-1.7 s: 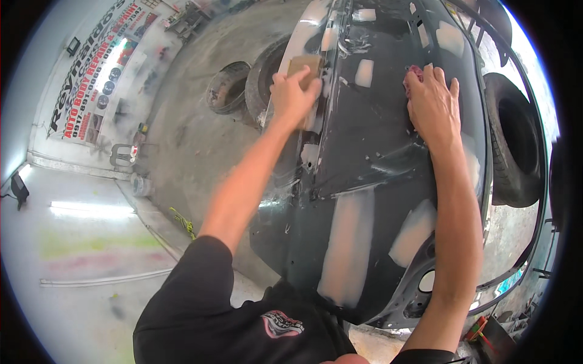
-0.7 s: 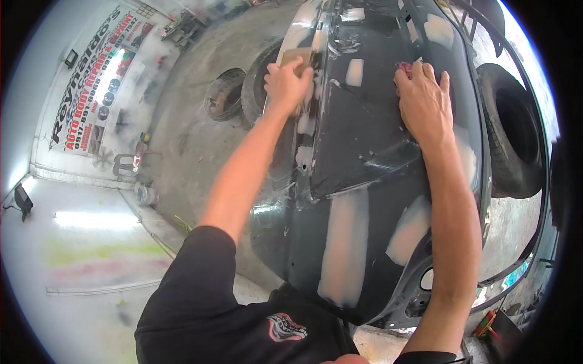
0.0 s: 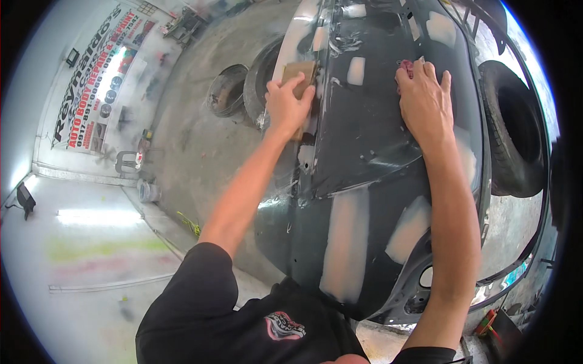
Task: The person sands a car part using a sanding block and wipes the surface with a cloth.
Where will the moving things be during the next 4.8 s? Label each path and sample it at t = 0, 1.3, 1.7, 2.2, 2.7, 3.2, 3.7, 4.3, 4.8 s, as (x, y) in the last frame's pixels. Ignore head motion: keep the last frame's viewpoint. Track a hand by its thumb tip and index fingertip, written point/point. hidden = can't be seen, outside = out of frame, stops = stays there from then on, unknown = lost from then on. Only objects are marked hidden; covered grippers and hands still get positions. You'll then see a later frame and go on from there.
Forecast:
brown sanding block: (295, 95) (294, 73) (295, 72) (302, 88) (296, 101) (292, 84) (294, 79) stops
left hand: (313, 87)/(300, 73) (313, 74)/(300, 60) (314, 73)/(302, 60) (318, 83)/(308, 68) (313, 95)/(301, 80) (310, 83)/(298, 69) (313, 75)/(299, 64) (314, 74)/(302, 61) (313, 72)/(301, 60)

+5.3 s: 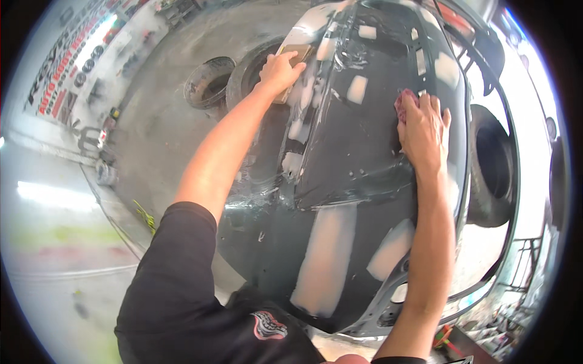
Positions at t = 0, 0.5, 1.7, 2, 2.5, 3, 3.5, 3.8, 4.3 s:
brown sanding block: (288, 71) (270, 89) (270, 89) (275, 87) (262, 156) (253, 177) (292, 168) (295, 171) (302, 186)
pink cloth: (406, 104) (410, 109) (410, 110) (409, 108) (405, 108) (213, 161) (199, 149) (194, 112) (219, 95)
left hand: (304, 67)/(295, 55) (312, 115)/(305, 87) (301, 120)/(286, 93) (294, 82)/(280, 68) (285, 155)/(272, 129) (197, 141)/(221, 129) (199, 133)/(206, 133) (199, 107)/(200, 106) (227, 99)/(231, 90)
right hand: (407, 120)/(408, 106) (410, 127)/(412, 106) (412, 125)/(415, 106) (411, 124)/(412, 101) (403, 118)/(407, 102) (198, 158)/(218, 136) (285, 165)/(314, 143) (286, 166)/(306, 145) (284, 187)/(302, 163)

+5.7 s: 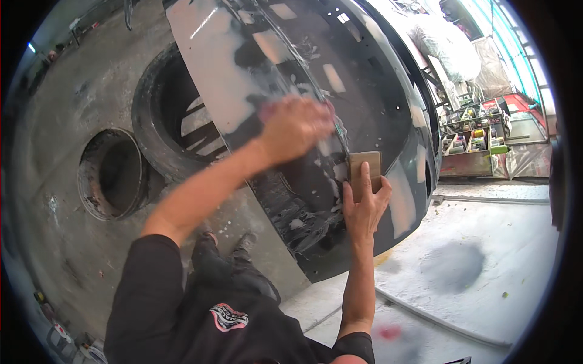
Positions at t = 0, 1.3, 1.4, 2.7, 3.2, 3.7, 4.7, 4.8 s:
brown sanding block: (366, 182) (326, 90) (334, 123) (303, 138) (300, 119) (302, 139) (297, 110) (313, 155)
pink cloth: (296, 113) (225, 51) (222, 50) (224, 51) (227, 51) (223, 51) stops
left hand: (318, 131)/(326, 122) (251, 45)/(250, 38) (249, 45)/(248, 39) (249, 48)/(249, 39) (250, 47)/(251, 38) (248, 44)/(248, 37) stops
right hand: (348, 184)/(366, 161) (312, 99)/(301, 74) (315, 129)/(307, 105) (286, 147)/(306, 111) (287, 138)/(309, 102) (288, 147)/(307, 112) (288, 129)/(303, 91) (301, 170)/(317, 132)

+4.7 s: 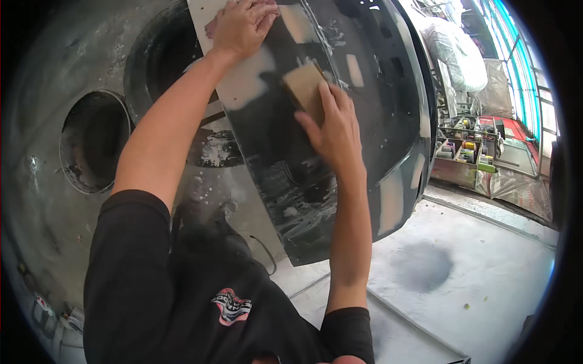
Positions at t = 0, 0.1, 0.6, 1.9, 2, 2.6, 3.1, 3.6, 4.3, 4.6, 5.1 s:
brown sanding block: (313, 98) (319, 146) (312, 103) (322, 120) (316, 120) (311, 99) (305, 110) (310, 77) (344, 97) (351, 112) (341, 86)
right hand: (300, 117)/(325, 81) (305, 160)/(331, 126) (299, 124)/(327, 89) (308, 140)/(335, 104) (305, 141)/(332, 104) (299, 122)/(326, 86) (292, 118)/(317, 85) (296, 94)/(323, 61) (326, 108)/(338, 78) (330, 116)/(341, 88) (324, 100)/(335, 71)

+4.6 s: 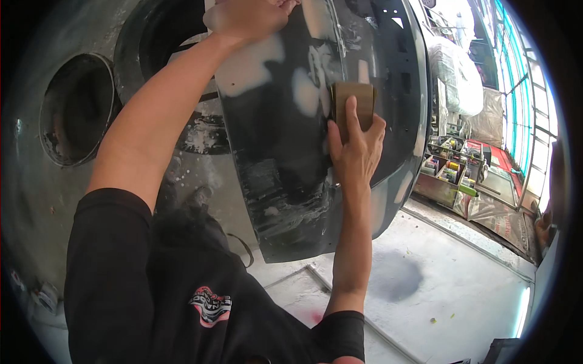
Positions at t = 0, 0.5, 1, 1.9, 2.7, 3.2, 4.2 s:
brown sanding block: (353, 118) (348, 90) (343, 91) (350, 90) (354, 115) (347, 84) (345, 69)
right hand: (330, 118)/(348, 91) (327, 101)/(345, 73) (325, 100)/(342, 74) (326, 92)/(344, 68) (327, 116)/(344, 89) (323, 93)/(343, 67) (328, 84)/(346, 55)

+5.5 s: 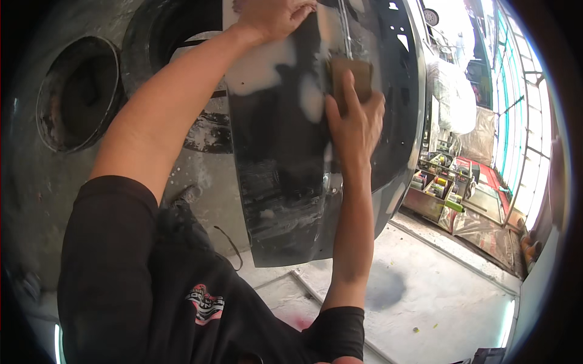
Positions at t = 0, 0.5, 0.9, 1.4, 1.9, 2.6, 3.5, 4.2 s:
brown sanding block: (352, 95) (359, 122) (359, 129) (353, 91) (353, 94) (358, 98) (340, 195) (333, 229)
pink cloth: (274, 4) (280, 6) (283, 9) hidden hidden (285, 6) (282, 1) (310, 160)
left hand: (310, 11)/(311, 4) (314, 10)/(315, 4) (313, 9)/(315, 3) (315, 8)/(316, 1) (313, 10)/(315, 3) (316, 9)/(317, 2) (309, 10)/(314, 2) (314, 183)/(329, 181)
right hand: (331, 100)/(350, 75) (335, 119)/(354, 94) (334, 126)/(355, 103) (328, 99)/(352, 73) (331, 104)/(351, 78) (334, 100)/(355, 78) (320, 198)/(347, 183) (314, 228)/(339, 221)

